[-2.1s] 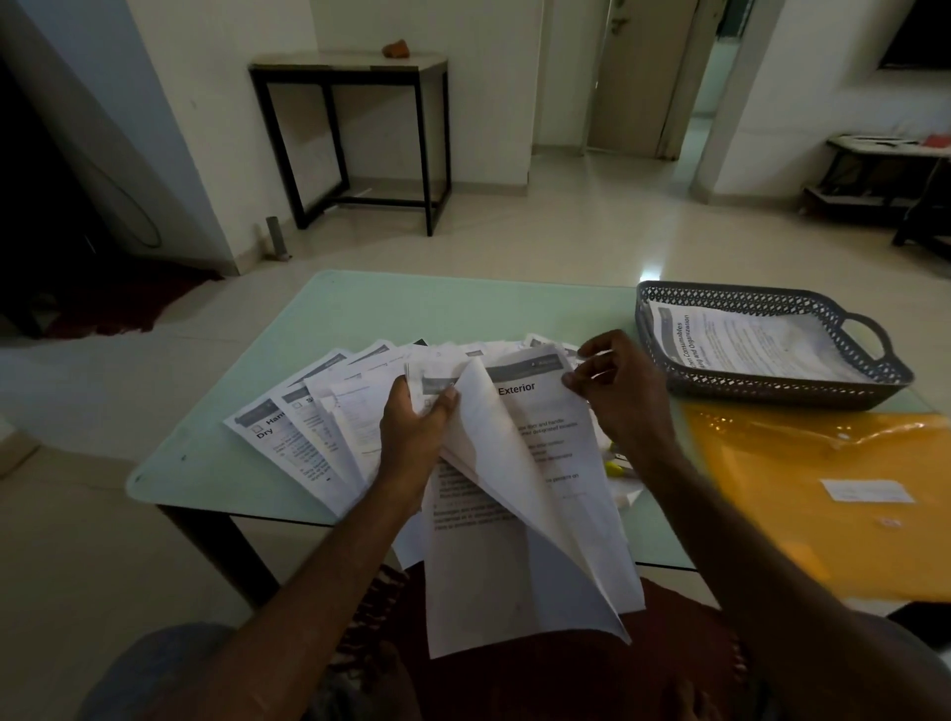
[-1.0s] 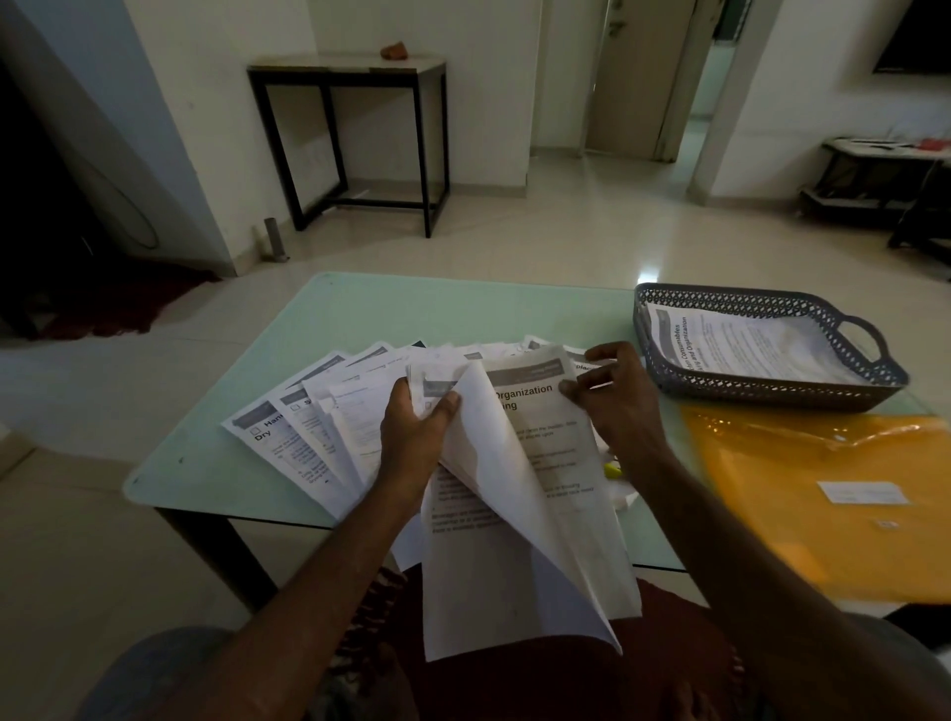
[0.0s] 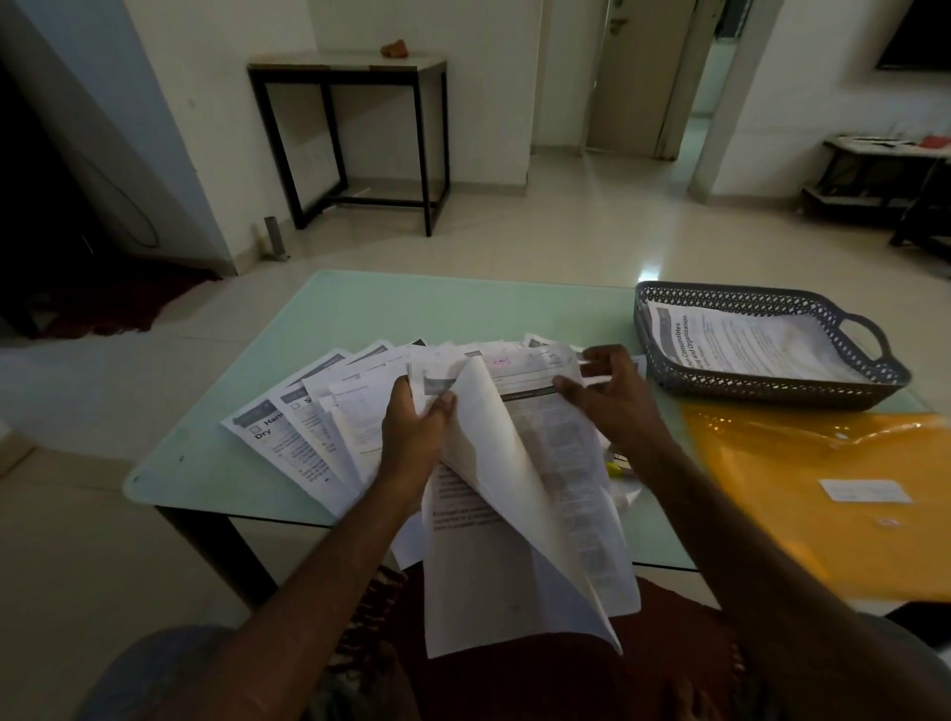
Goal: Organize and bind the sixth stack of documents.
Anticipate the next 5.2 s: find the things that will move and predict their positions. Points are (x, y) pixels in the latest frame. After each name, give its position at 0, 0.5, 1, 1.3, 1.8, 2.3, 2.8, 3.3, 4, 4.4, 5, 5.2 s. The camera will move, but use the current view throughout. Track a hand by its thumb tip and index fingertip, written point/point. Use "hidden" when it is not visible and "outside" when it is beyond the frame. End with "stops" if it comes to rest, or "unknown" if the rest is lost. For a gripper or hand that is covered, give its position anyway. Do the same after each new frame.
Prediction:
stack of text documents with grey headers: (520, 498) (525, 506) (532, 486) (538, 482) (533, 485) (516, 497) (525, 486) (523, 470) (491, 346) (473, 321) (574, 287) (660, 307)
left hand: (450, 388)/(431, 375) (497, 398)/(468, 385) (437, 394)/(448, 391) (437, 391)/(446, 392) (442, 390)/(447, 409) (458, 386)/(453, 389) (446, 383)/(448, 394) (462, 407)/(440, 397) (440, 350)/(431, 341) (416, 350)/(415, 346) (568, 326)/(554, 330) (566, 306)/(548, 297)
right hand: (556, 380)/(580, 359) (523, 394)/(534, 367) (567, 382)/(584, 360) (586, 367)/(597, 362) (559, 363)/(570, 353) (482, 417)/(473, 410) (552, 404)/(550, 403) (558, 403)/(549, 389) (555, 363)/(553, 341) (543, 384)/(552, 360) (646, 355)/(649, 332) (761, 337)/(757, 307)

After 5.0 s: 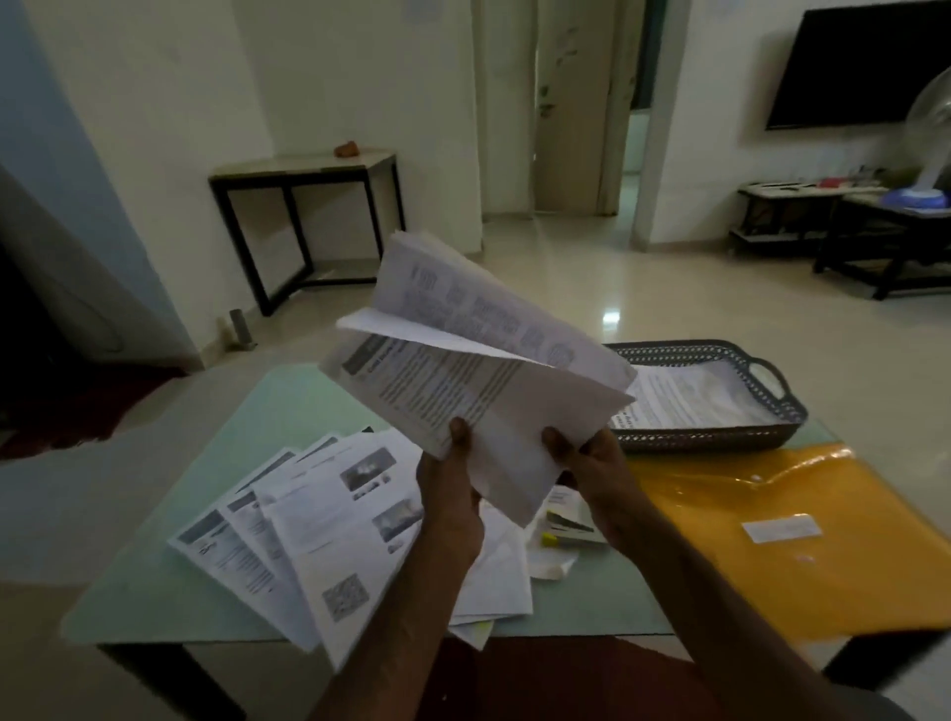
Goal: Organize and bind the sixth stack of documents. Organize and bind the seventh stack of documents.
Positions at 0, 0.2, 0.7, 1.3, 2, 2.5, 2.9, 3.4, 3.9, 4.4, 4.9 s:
stack of text documents with grey headers: (475, 379) (554, 387) (657, 373) (656, 398) stops
stack of documents with photos and QR code: (357, 528) (357, 528) (357, 528) (357, 528) (357, 528) (382, 537) (391, 516) (414, 499) (394, 481) (346, 453) (368, 460)
left hand: (471, 417)/(466, 418) (471, 396)/(459, 387) (573, 371)/(572, 370) (602, 384)/(597, 372) (308, 522)/(308, 523) (323, 534)/(280, 511) (314, 511)/(315, 493) (323, 511)/(313, 496) (343, 484)/(335, 480) (290, 478)/(284, 464) (312, 472)/(305, 464)
right hand: (545, 434)/(548, 410) (640, 405)/(635, 378) (719, 360)/(722, 345) (722, 387)/(732, 365) (454, 505)/(463, 501) (440, 532)/(456, 498) (436, 490)/(455, 482) (460, 474)/(465, 462) (439, 462)/(449, 463) (450, 530)/(471, 483) (440, 466)/(443, 461)

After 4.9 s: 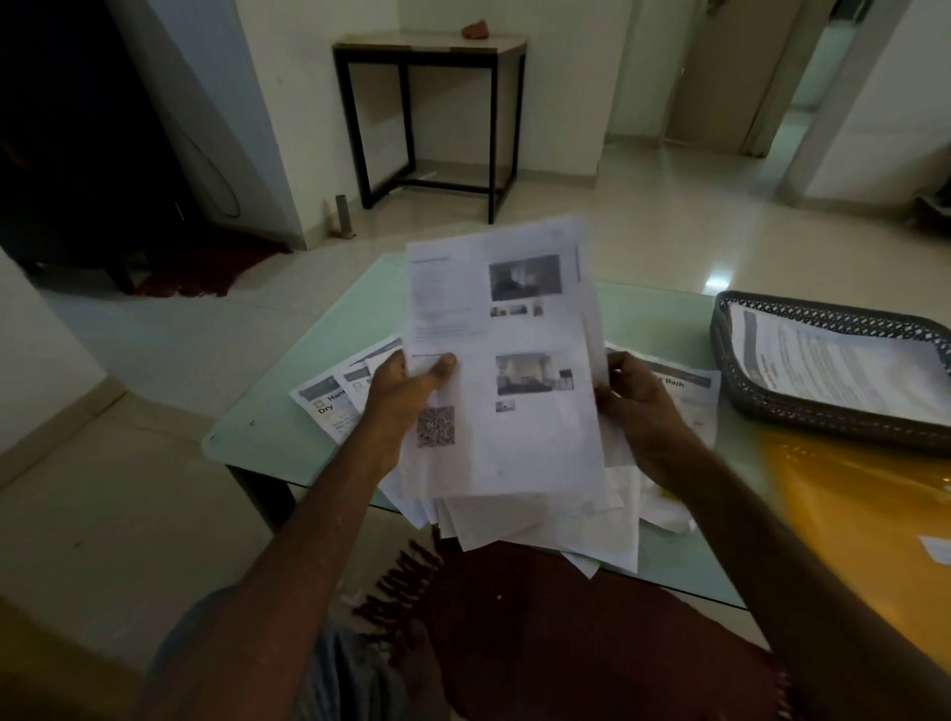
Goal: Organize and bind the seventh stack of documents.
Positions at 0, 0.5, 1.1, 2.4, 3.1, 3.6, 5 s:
stack of documents with photos and QR code: (502, 360) (446, 346) (489, 367) (447, 342) (451, 348) (467, 364) (446, 369)
left hand: (448, 358)/(439, 348) (390, 344)/(388, 333) (434, 354)/(423, 346) (398, 353)/(389, 342) (394, 348)/(380, 330) (411, 356)/(402, 337) (386, 360)/(379, 339)
right hand: (584, 384)/(586, 380) (555, 456)/(588, 416) (564, 405)/(554, 372) (637, 365)/(634, 346) (595, 434)/(650, 417) (613, 416)/(618, 407) (558, 453)/(596, 418)

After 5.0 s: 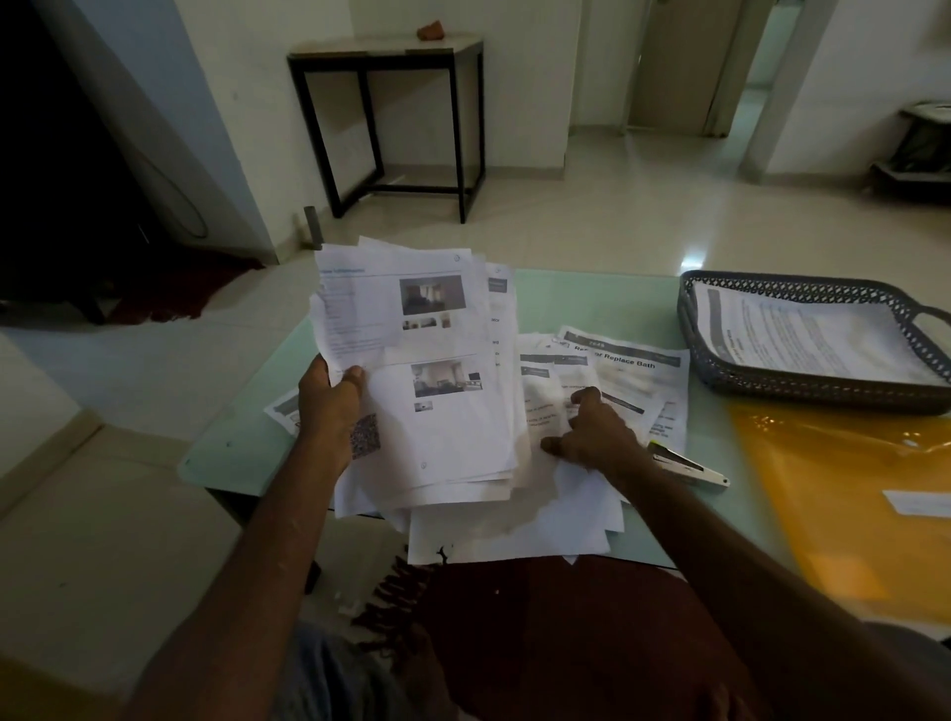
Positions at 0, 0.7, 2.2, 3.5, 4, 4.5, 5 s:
stack of documents with photos and QR code: (421, 372) (412, 354) (393, 359) (434, 369) (459, 334) (489, 309) (503, 348)
left hand: (357, 368)/(348, 348) (353, 356)/(342, 339) (325, 359)/(320, 344) (365, 361)/(358, 344) (388, 346)/(381, 325) (418, 327)/(412, 314) (466, 378)/(456, 379)
right hand: (537, 444)/(572, 407) (550, 357)/(565, 368) (571, 418)/(619, 399) (614, 353)/(607, 348) (543, 319)/(534, 311) (536, 327)/(548, 310) (528, 380)/(535, 376)

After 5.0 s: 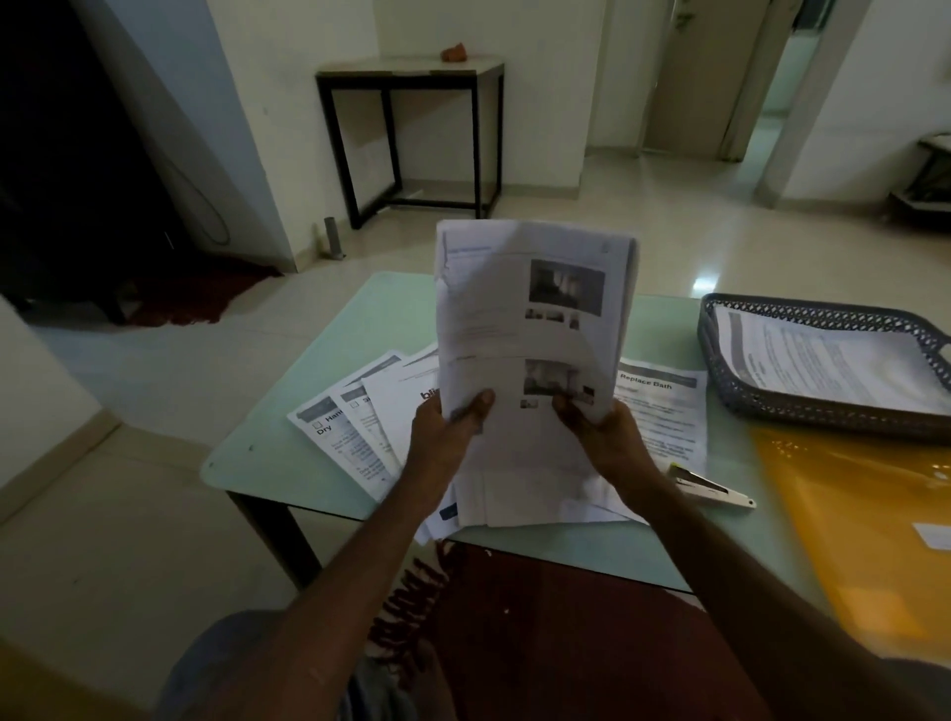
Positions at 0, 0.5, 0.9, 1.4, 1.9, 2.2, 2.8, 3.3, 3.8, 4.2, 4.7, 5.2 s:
stack of documents with photos and QR code: (530, 364) (535, 374) (579, 349) (574, 346) (568, 384) (573, 384) (542, 340) (532, 325) (520, 316) (512, 313) (524, 319) (514, 332)
small white and yellow-green stapler: (710, 489) (710, 489) (710, 489) (710, 489) (710, 489) (710, 489) (698, 483) (634, 434) (639, 420) (642, 421) (641, 426) (659, 470)
left hand: (494, 393)/(482, 393) (471, 355)/(461, 352) (431, 328)/(409, 330) (520, 362)/(502, 351) (531, 411)/(511, 395) (532, 427)/(514, 408) (507, 404)/(486, 392) (502, 393)/(478, 380) (497, 389)/(475, 376) (493, 389)/(472, 375) (498, 393)/(477, 378) (491, 396)/(470, 383)
right hand: (554, 398)/(560, 394) (514, 346)/(458, 281) (601, 289)/(593, 271) (609, 386)/(623, 360) (595, 422)/(599, 413) (591, 436)/(599, 423) (676, 491)/(699, 466) (599, 435)/(631, 437) (612, 410)/(601, 411) (611, 407)/(601, 412) (606, 419)/(607, 434) (623, 461)/(639, 432)

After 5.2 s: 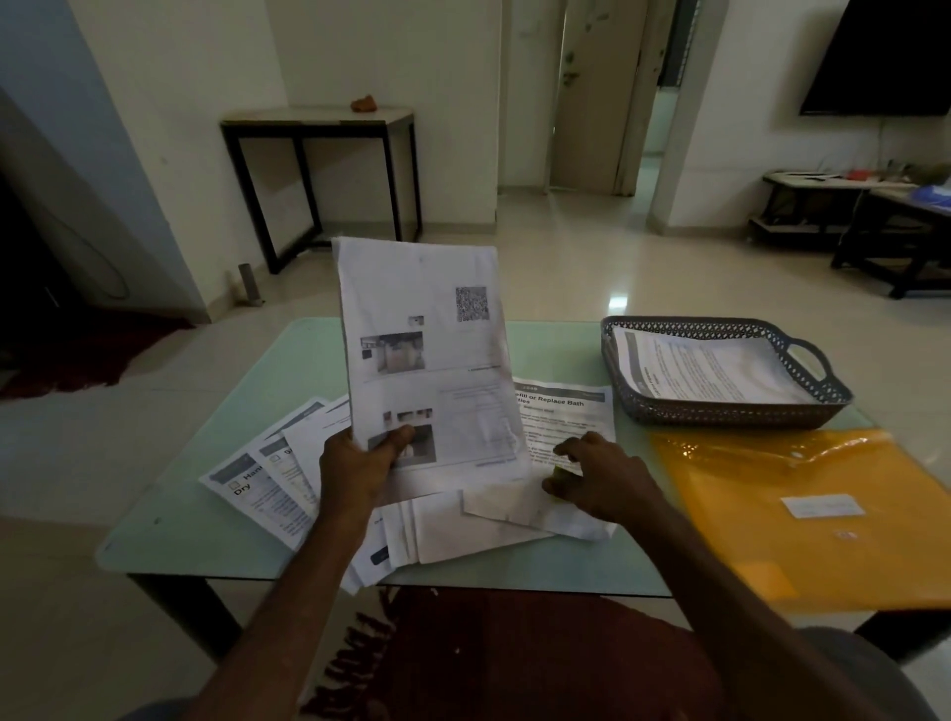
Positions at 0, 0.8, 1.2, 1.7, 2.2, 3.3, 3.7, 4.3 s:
stack of documents with photos and QR code: (428, 369) (483, 413) (488, 375) (430, 416) (476, 453) (484, 458) (479, 460) (474, 460)
left hand: (411, 433)/(390, 423) (440, 455)/(418, 437) (388, 400)/(364, 403) (378, 411)/(364, 394) (419, 424)/(416, 413) (419, 419)/(417, 413) (413, 416)/(411, 410) (405, 415)/(406, 411)
right hand: (541, 479)/(555, 449) (505, 330)/(515, 274) (568, 333)/(568, 324) (513, 439)/(508, 426) (528, 411)/(523, 394) (534, 401)/(527, 393) (530, 406)/(534, 391) (534, 394)/(548, 390)

